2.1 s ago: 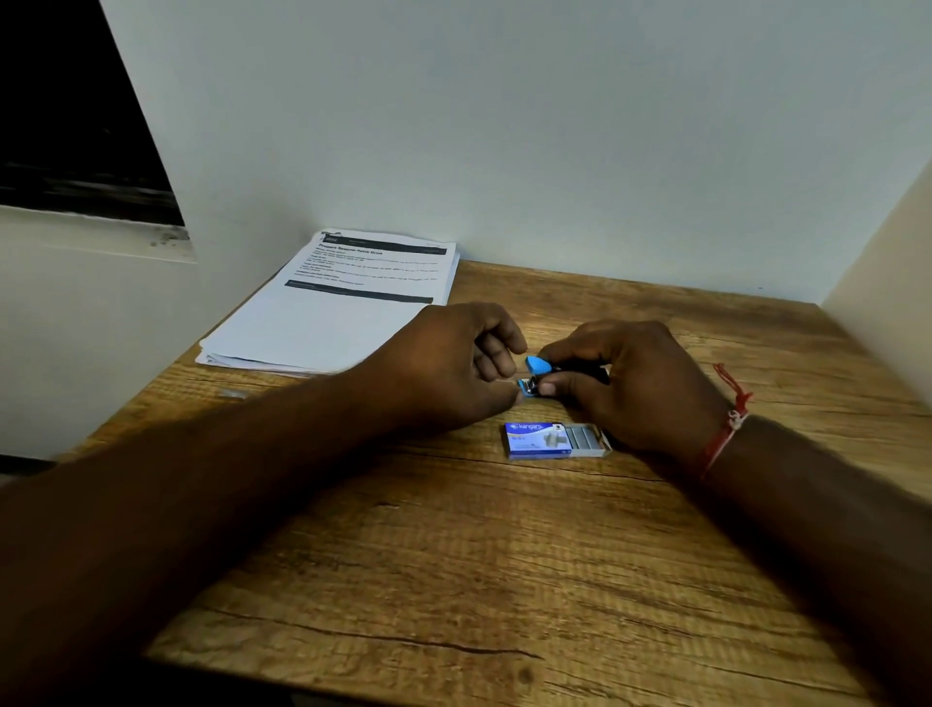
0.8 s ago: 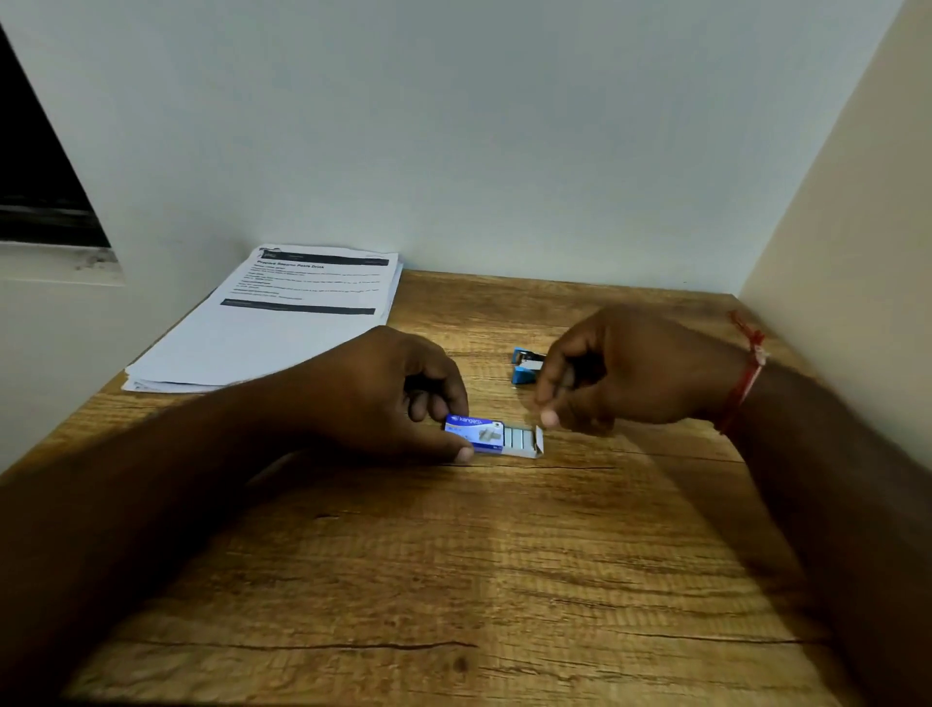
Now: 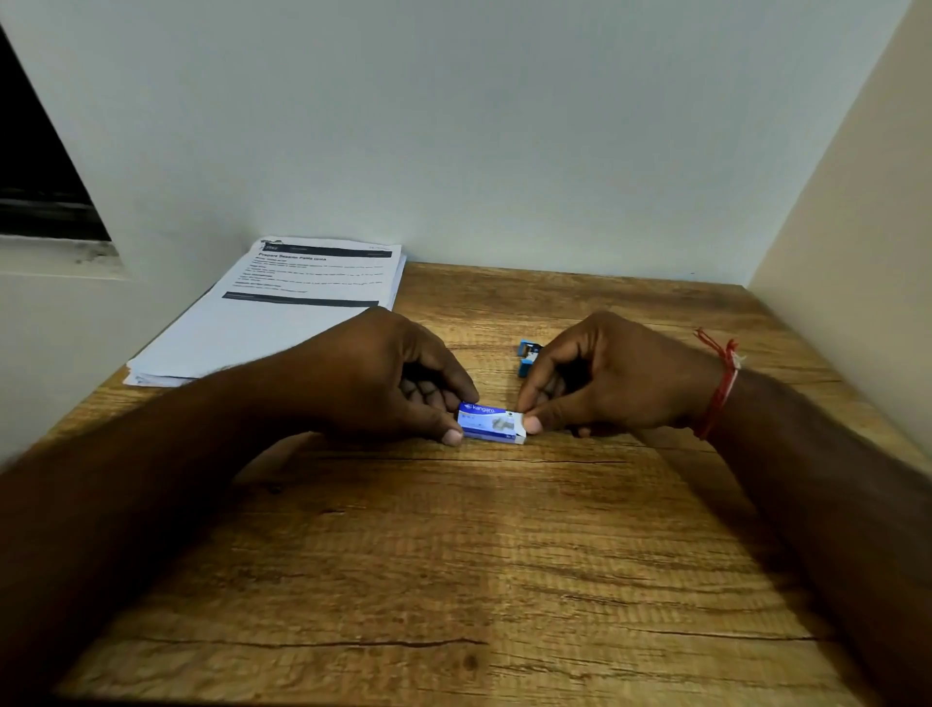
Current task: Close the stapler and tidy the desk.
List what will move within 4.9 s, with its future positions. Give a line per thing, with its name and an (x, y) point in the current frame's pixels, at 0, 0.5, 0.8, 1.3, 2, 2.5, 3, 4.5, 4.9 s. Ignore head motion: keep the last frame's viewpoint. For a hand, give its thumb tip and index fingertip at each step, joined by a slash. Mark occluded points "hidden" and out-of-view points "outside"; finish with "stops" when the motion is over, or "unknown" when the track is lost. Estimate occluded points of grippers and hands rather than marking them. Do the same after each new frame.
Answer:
small blue staple box: (491, 424) (486, 425) (486, 423) (479, 418) (475, 410) (476, 407) (513, 354) hidden hidden
left hand: (457, 440)/(475, 397) (464, 439)/(477, 400) (467, 437)/(474, 403) (459, 430)/(456, 400) (461, 427)/(458, 396) (463, 422)/(466, 387) (453, 363)/(448, 305) (271, 305)/(204, 325) (241, 303)/(198, 314)
right hand: (533, 424)/(525, 406) (525, 422)/(513, 401) (526, 445)/(507, 406) (527, 436)/(517, 385) (516, 418)/(512, 399) (504, 430)/(492, 379) (535, 369)/(525, 338) (656, 299)/(681, 286) (640, 301)/(667, 286)

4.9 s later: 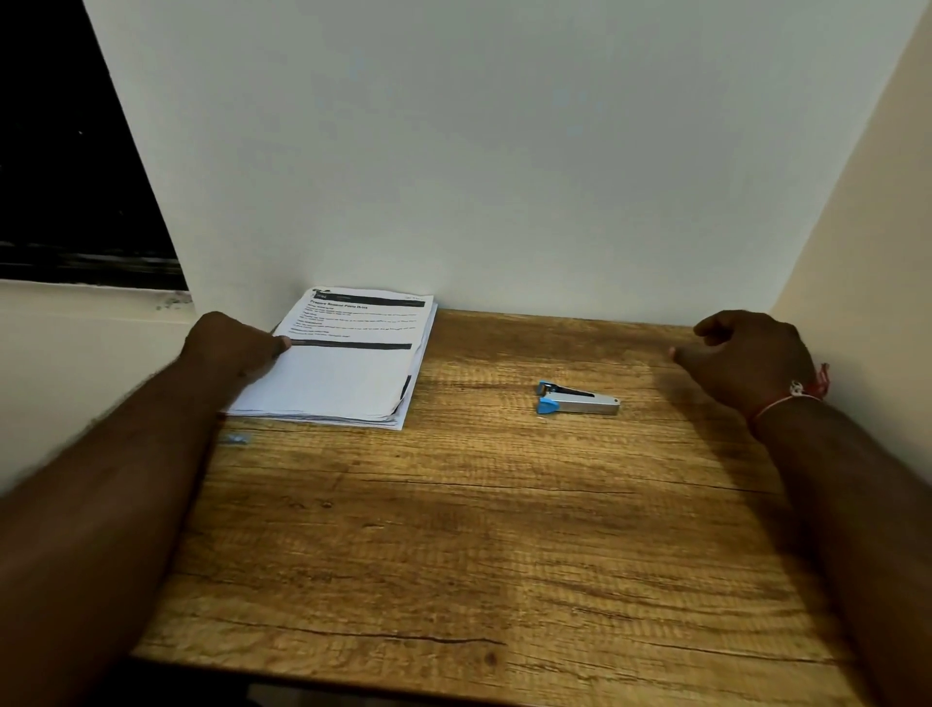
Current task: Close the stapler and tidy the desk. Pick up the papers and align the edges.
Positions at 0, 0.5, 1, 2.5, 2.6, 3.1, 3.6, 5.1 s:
white printed papers with two dark stripes: (345, 354) (340, 350) (338, 346) (504, 323) (508, 332) (505, 391) (491, 406) (484, 486)
left hand: (292, 345)/(254, 354) (271, 324)/(258, 348) (265, 323)/(270, 329) (415, 317)/(424, 311) (422, 325)/(432, 312) (406, 345)/(426, 342) (418, 317)/(413, 332) (479, 396)/(464, 407)
right hand: (665, 346)/(691, 331) (661, 347)/(686, 333) (655, 347)/(679, 335) (577, 344)/(566, 323) (581, 347)/(570, 327) (589, 357)/(576, 347) (582, 337)/(567, 344) (564, 386)/(564, 394)

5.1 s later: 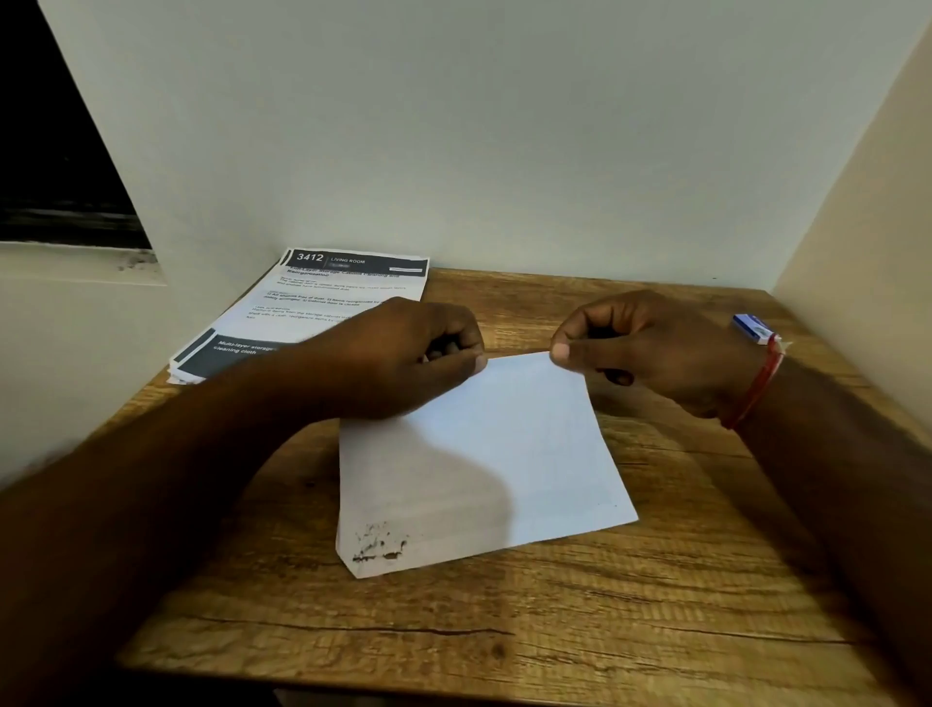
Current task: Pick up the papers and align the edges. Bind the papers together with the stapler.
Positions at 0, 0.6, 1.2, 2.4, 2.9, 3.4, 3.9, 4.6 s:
blue and silver stapler: hidden hidden hidden (585, 317) (506, 353) (519, 329) (587, 298) (583, 302)
white printed papers with two dark stripes: (481, 455) (495, 433) (530, 335) (441, 266) (458, 215) (472, 230) (466, 242) (467, 242)
left hand: (474, 360)/(458, 372) (467, 340)/(452, 357) (436, 268)/(443, 284) (406, 277)/(379, 259) (416, 257)/(403, 238) (430, 266)/(413, 252) stops
right hand: (562, 349)/(562, 358) (538, 334)/(538, 339) (606, 264)/(604, 274) (581, 323)/(583, 321) (501, 349)/(494, 339) (520, 317)/(503, 315) (588, 283)/(567, 281) (579, 288)/(570, 282)

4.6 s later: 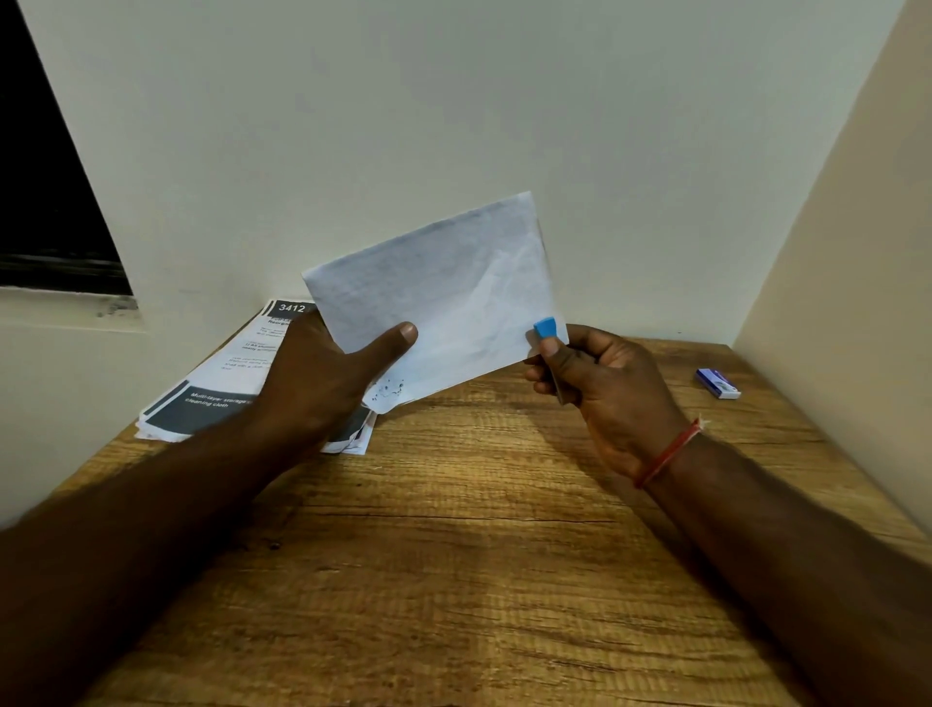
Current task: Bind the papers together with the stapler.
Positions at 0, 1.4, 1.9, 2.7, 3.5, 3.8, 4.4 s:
blue and silver stapler: (553, 357) (512, 385) (568, 355) (575, 349) (579, 336) (580, 335) (611, 345)
white printed papers with two dark stripes: (443, 302) (458, 299) (468, 301) (475, 326) (478, 368) (478, 370) (485, 296)
left hand: (407, 326)/(387, 309) (419, 331)/(417, 318) (435, 338)/(421, 305) (513, 406)/(473, 312) (472, 321)/(485, 331) (473, 319)/(487, 332) (424, 312)/(430, 301)
right hand: (549, 344)/(541, 338) (461, 417)/(469, 395) (504, 358)/(511, 354) (517, 348)/(517, 360) (531, 326)/(533, 354) (535, 331)/(533, 354) (568, 325)/(565, 315)

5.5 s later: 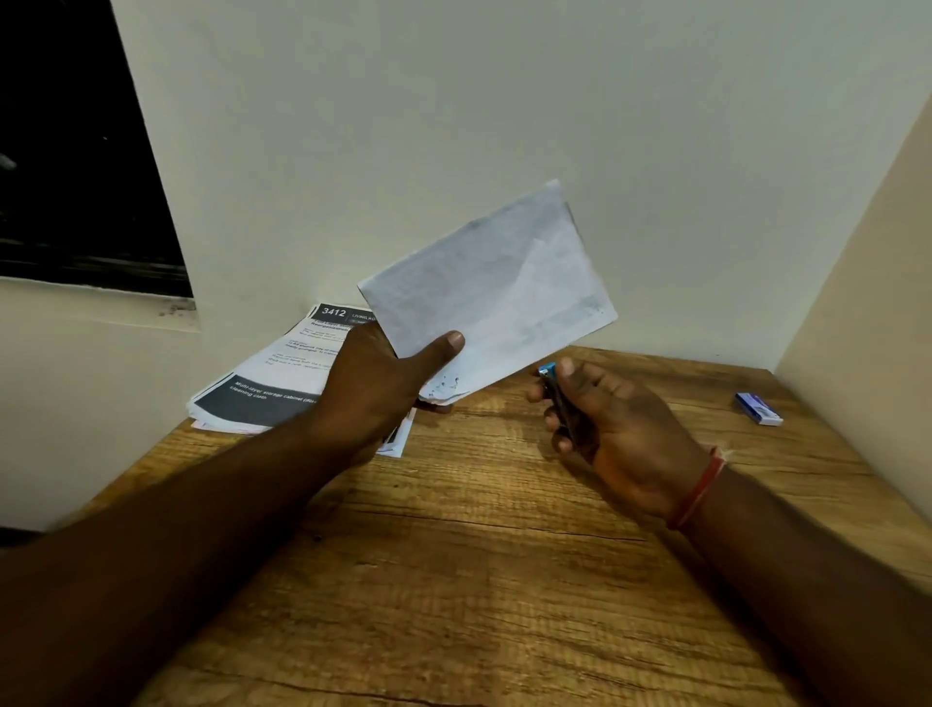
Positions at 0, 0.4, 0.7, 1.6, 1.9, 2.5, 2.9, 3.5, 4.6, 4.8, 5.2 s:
blue and silver stapler: (561, 404) (583, 393) (578, 399) (590, 401) (597, 451) (579, 507) (595, 474) (586, 478) (585, 484) (586, 483) (595, 482)
white printed papers with two dark stripes: (492, 293) (513, 315) (512, 311) (527, 320) (496, 306) (508, 336) (503, 334) (500, 388) (491, 411) (492, 409) (492, 422)
left hand: (454, 339)/(441, 325) (464, 352)/(456, 333) (466, 351)/(458, 340) (478, 368)/(472, 352) (464, 349)/(461, 334) (477, 366)/(480, 349) (486, 376)/(479, 340) (489, 367)/(451, 279) (496, 360)/(505, 369) (496, 360)/(505, 368) (532, 362)/(528, 362)
right hand: (563, 366)/(539, 381) (582, 358)/(563, 353) (572, 363)/(557, 364) (579, 358)/(570, 355) (568, 369)/(566, 363) (508, 432)/(505, 414) (550, 379)/(549, 390) (544, 383)/(540, 398) (539, 385)/(533, 397) (541, 381)/(533, 396) (550, 368)/(540, 390)

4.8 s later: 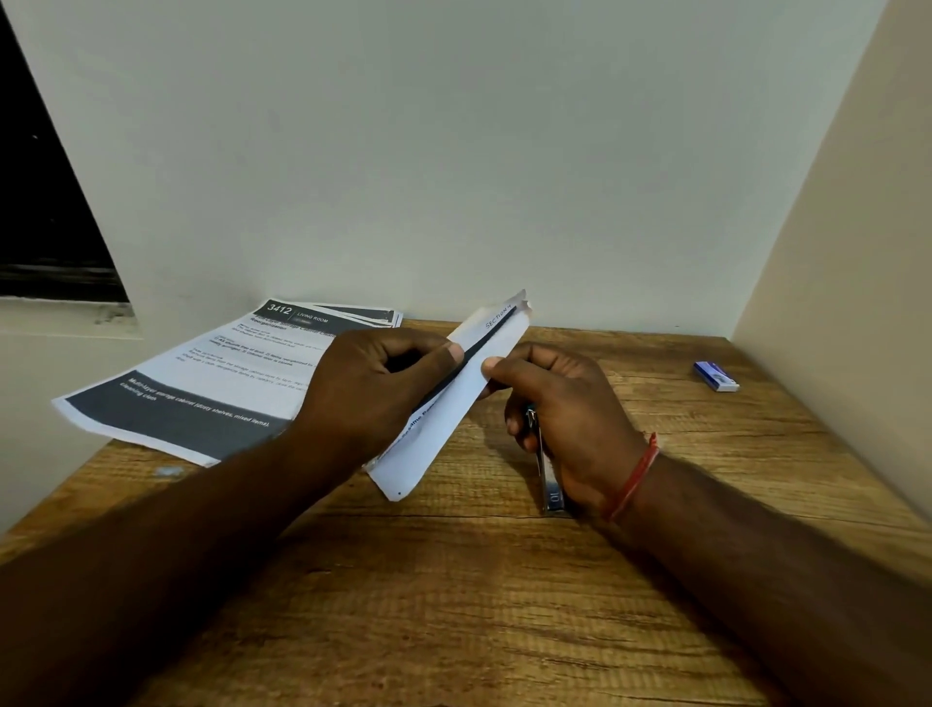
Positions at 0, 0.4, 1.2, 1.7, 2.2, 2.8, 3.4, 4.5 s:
blue and silver stapler: (546, 464) (555, 462) (570, 434) (578, 419) (560, 395) (508, 403) stops
white printed papers with two dark stripes: (449, 398) (449, 411) (488, 333) (480, 304) (425, 268) (445, 279) (464, 291) (484, 296)
left hand: (448, 347)/(459, 355) (484, 347)/(481, 347) (479, 369)/(468, 333) (448, 349)/(455, 337) (411, 323)/(392, 306) (420, 335)/(407, 311) (437, 352)/(433, 333) (453, 364)/(440, 346)
right hand: (496, 365)/(490, 381) (505, 352)/(496, 375) (556, 326)/(528, 339) (573, 317)/(544, 288) (503, 384)/(528, 338) (481, 384)/(476, 380) (472, 387)/(470, 377) (474, 383)/(472, 370)

